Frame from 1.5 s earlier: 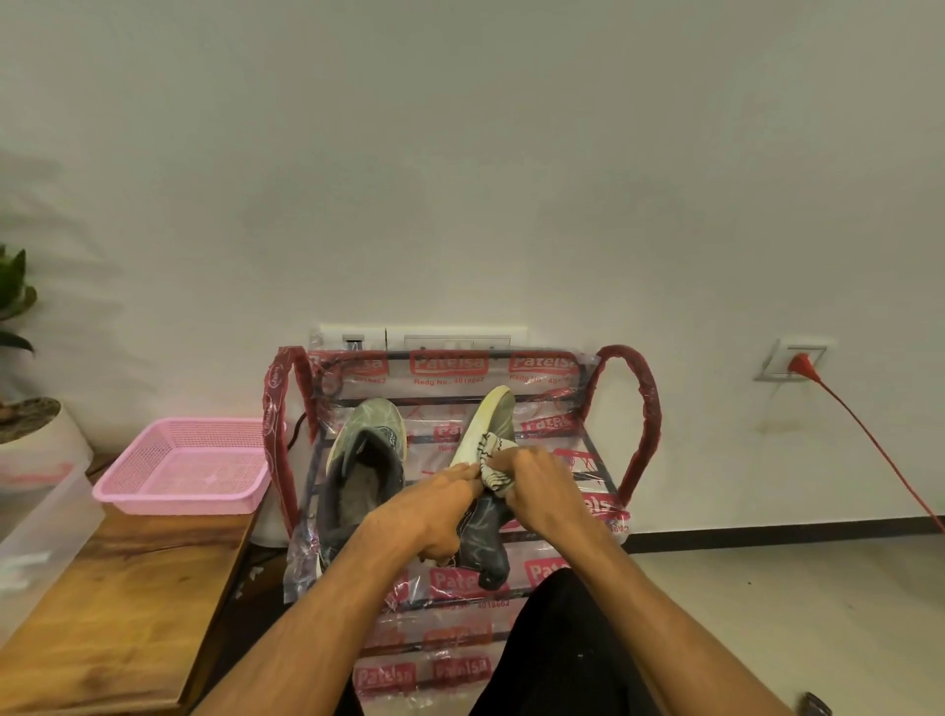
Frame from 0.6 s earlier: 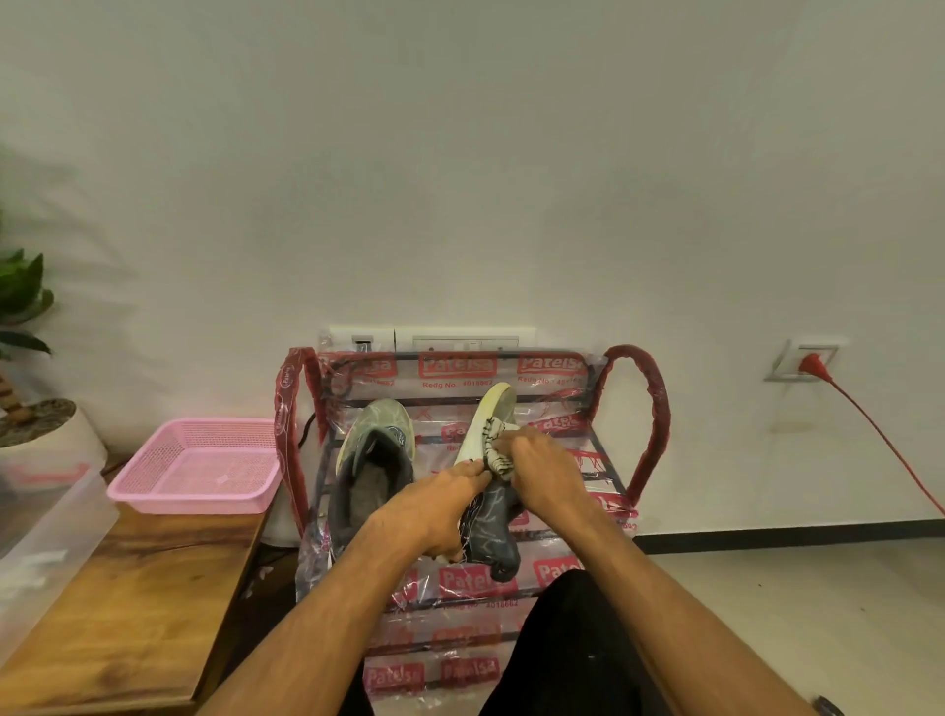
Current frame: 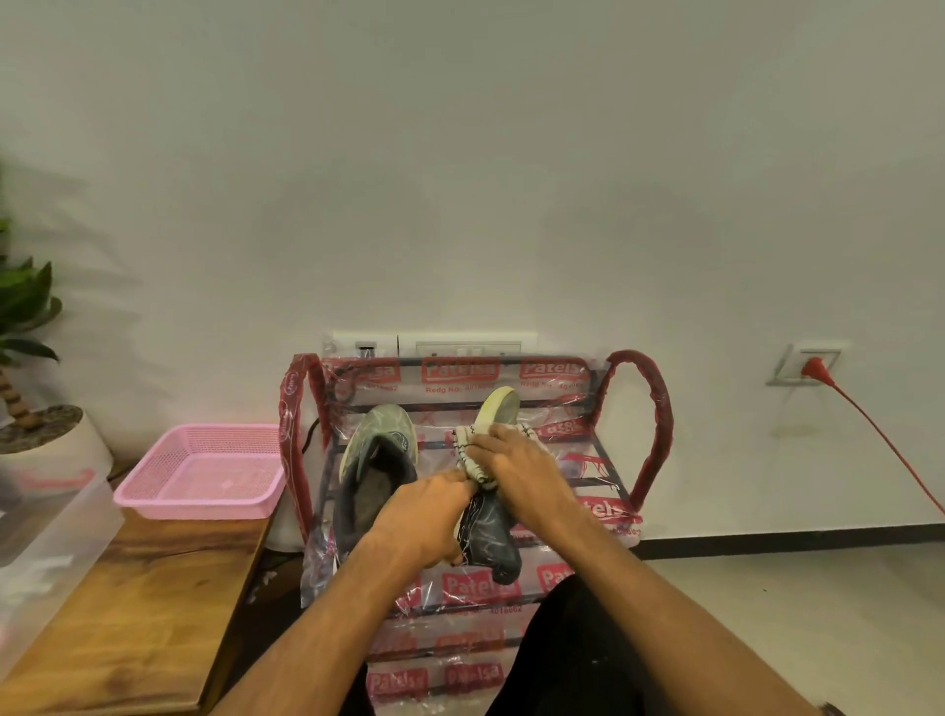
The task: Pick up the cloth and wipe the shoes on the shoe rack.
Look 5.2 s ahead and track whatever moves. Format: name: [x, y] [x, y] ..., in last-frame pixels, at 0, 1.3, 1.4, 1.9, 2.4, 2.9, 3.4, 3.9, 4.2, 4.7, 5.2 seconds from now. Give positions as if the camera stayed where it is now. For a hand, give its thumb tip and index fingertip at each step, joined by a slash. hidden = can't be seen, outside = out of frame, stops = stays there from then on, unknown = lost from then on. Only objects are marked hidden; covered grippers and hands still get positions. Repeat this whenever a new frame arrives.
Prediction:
white checked cloth: [480, 447] [532, 443] [525, 438] [499, 451] [529, 399] [526, 399] [501, 446] [485, 442] [497, 473] [493, 460] [489, 475]
right hand: [490, 477]/[466, 436] [546, 448]/[527, 440] [537, 452]/[520, 431] [516, 458]/[510, 444] [544, 410]/[530, 404] [536, 409]/[525, 406] [512, 452]/[498, 458] [503, 467]/[481, 443] [508, 487]/[501, 475] [512, 474]/[496, 448] [504, 487]/[496, 476]

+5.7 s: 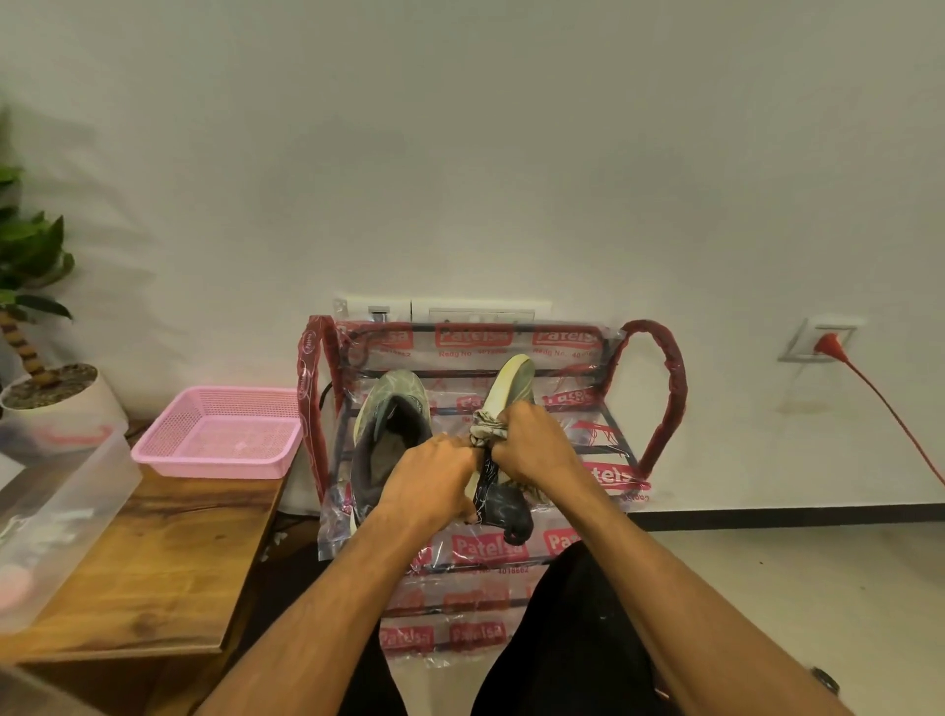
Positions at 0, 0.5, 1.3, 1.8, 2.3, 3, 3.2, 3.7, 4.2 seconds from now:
white checked cloth: [489, 428] [522, 418] [507, 433] [516, 439] [507, 432] [519, 436] [526, 454] [542, 398] [506, 429]
right hand: [503, 446]/[503, 441] [536, 432]/[537, 424] [518, 445]/[512, 444] [533, 443]/[518, 426] [527, 447]/[511, 432] [534, 452]/[514, 444] [526, 456]/[523, 460] [539, 399]/[542, 382] [522, 450]/[497, 435]

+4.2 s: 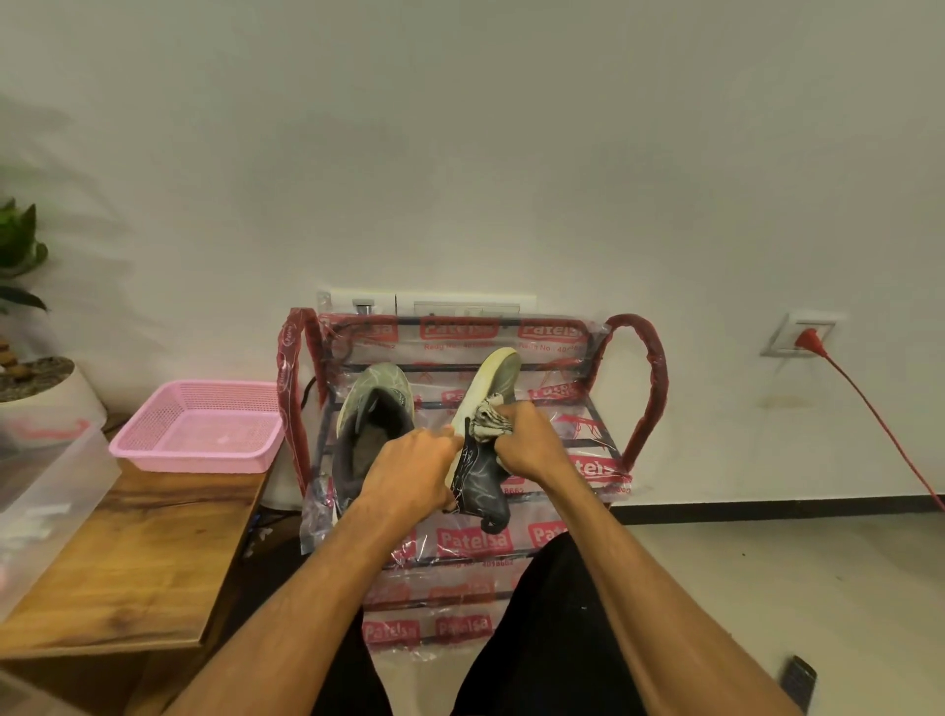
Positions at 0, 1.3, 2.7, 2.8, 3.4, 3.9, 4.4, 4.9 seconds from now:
grey sneaker with cream sole: [481, 443] [495, 417] [493, 412] [492, 413] [488, 423] [490, 425] [492, 429] [503, 437]
white checked cloth: [490, 422] [517, 460] [517, 453] [516, 454] [507, 459] [487, 467] [544, 430] [515, 423]
left hand: [450, 496]/[454, 441] [445, 474]/[461, 435] [438, 472]/[455, 434] [441, 474]/[458, 432] [437, 472]/[453, 435] [432, 475]/[448, 434] [424, 461]/[461, 410] [462, 489]/[487, 414]
right hand: [505, 443]/[481, 428] [492, 490]/[480, 429] [479, 480]/[470, 415] [482, 485]/[469, 417] [516, 491]/[486, 427] [511, 494]/[486, 432] [559, 455]/[535, 432] [531, 452]/[513, 409]

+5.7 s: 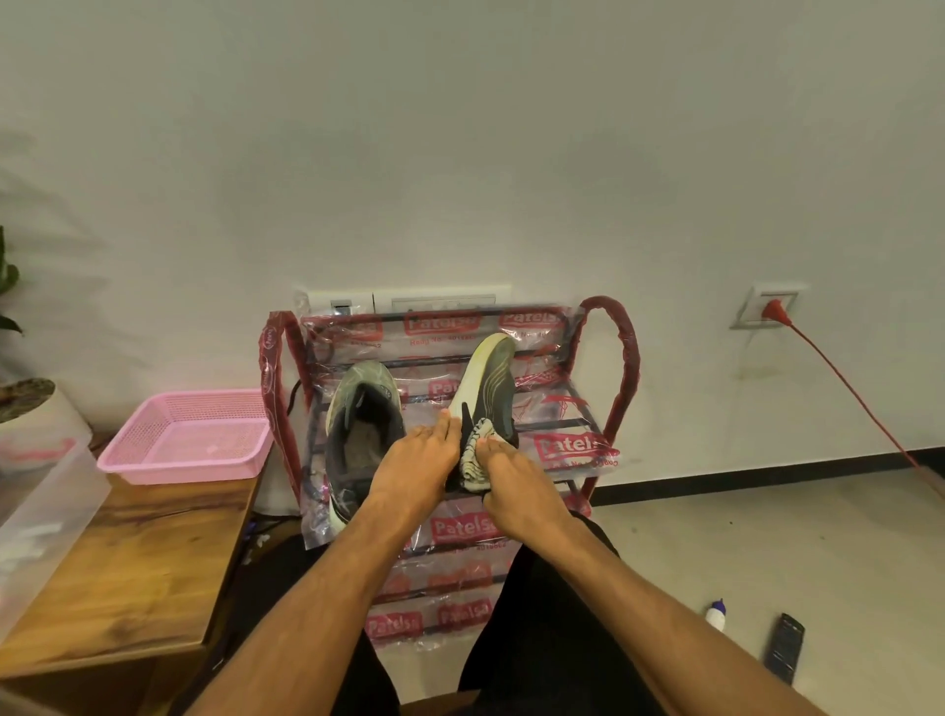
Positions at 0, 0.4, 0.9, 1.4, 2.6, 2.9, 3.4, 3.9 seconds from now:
white checked cloth: [477, 453] [484, 426] [494, 469] [492, 436] [514, 445] [513, 439] [512, 438] [511, 416]
left hand: [440, 473]/[456, 407] [435, 475]/[452, 408] [434, 477]/[452, 408] [438, 464]/[456, 405] [444, 460]/[470, 420] [432, 451]/[467, 410] [441, 457]/[466, 410] [439, 462]/[463, 415]
right hand: [502, 478]/[480, 437] [493, 438]/[486, 428] [508, 477]/[487, 464] [495, 473]/[478, 406] [489, 481]/[482, 420] [483, 457]/[477, 400] [487, 466]/[471, 399] [496, 452]/[479, 387]

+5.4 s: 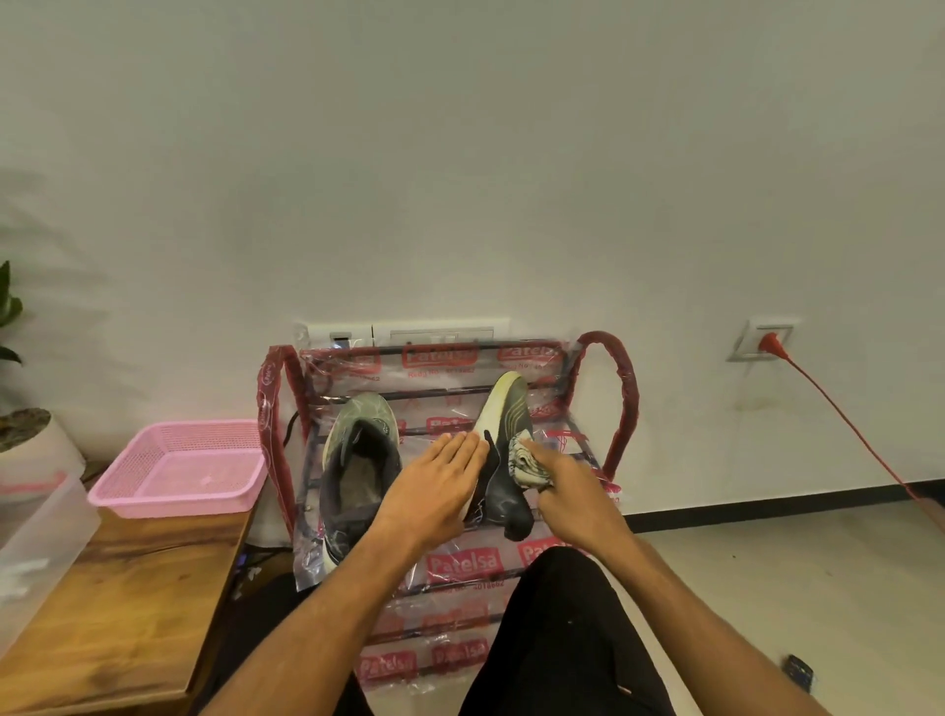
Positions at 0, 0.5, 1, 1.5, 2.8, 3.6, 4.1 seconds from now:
grey sneaker with cream sole: [499, 453] [493, 437] [488, 433] [488, 421] [504, 412] [506, 431] [498, 444]
white checked cloth: [527, 461] [552, 401] [541, 400] [549, 384] [569, 329] [561, 375] [508, 400]
left hand: [473, 504]/[485, 430] [527, 474]/[486, 404] [514, 456]/[486, 405] [519, 450]/[487, 403] [521, 449]/[481, 399] [527, 466]/[493, 409] [522, 466]/[495, 442]
right hand: [548, 486]/[520, 432] [562, 480]/[525, 407] [515, 477]/[497, 419] [542, 456]/[514, 394] [569, 347]/[553, 319] [523, 418]/[516, 396] [526, 414]/[502, 415]

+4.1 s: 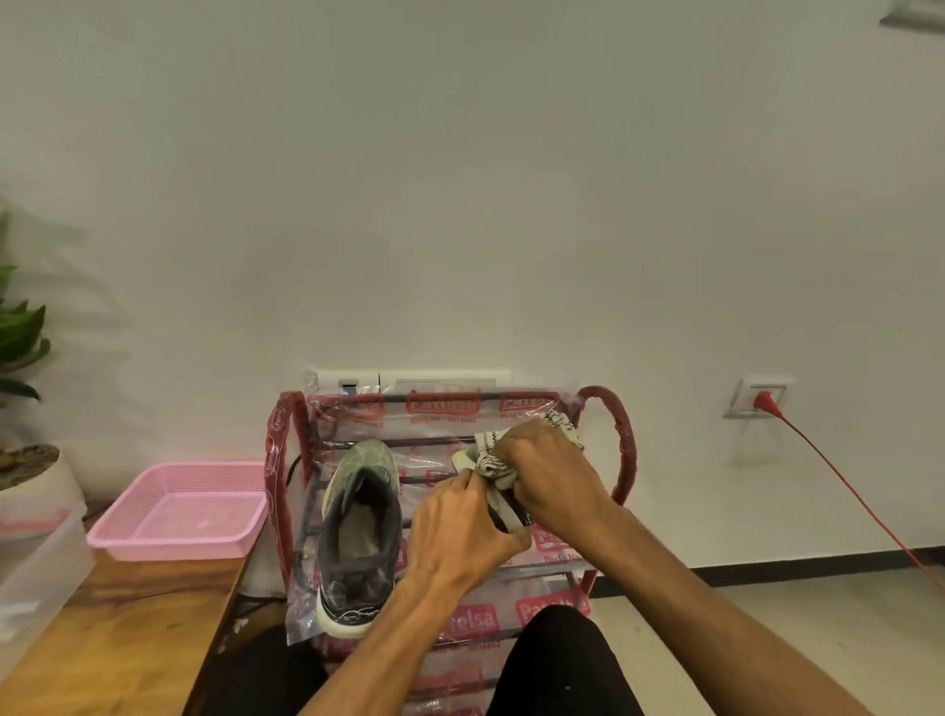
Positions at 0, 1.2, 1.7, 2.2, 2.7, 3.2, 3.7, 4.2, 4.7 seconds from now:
grey sneaker with cream sole: [499, 495] [490, 484] [495, 449] [476, 441] [466, 445] [469, 446] [468, 440] [474, 443] [459, 444]
white checked cloth: [509, 452] [511, 463] [561, 426] [501, 454] [492, 457] [501, 437] [494, 457] [500, 457] [479, 466]
left hand: [521, 517]/[496, 493] [516, 507]/[490, 473] [511, 476]/[472, 453] [517, 482]/[464, 446] [497, 474]/[450, 453] [503, 479]/[448, 448] [504, 483]/[450, 417] [505, 478]/[456, 419] [487, 477]/[445, 421]
right hand: [526, 466]/[503, 466] [520, 465]/[504, 467] [575, 446]/[554, 402] [514, 481]/[489, 440] [510, 485]/[483, 442] [513, 466]/[487, 429] [509, 485]/[483, 443] [508, 479]/[490, 440] [497, 490]/[470, 451]

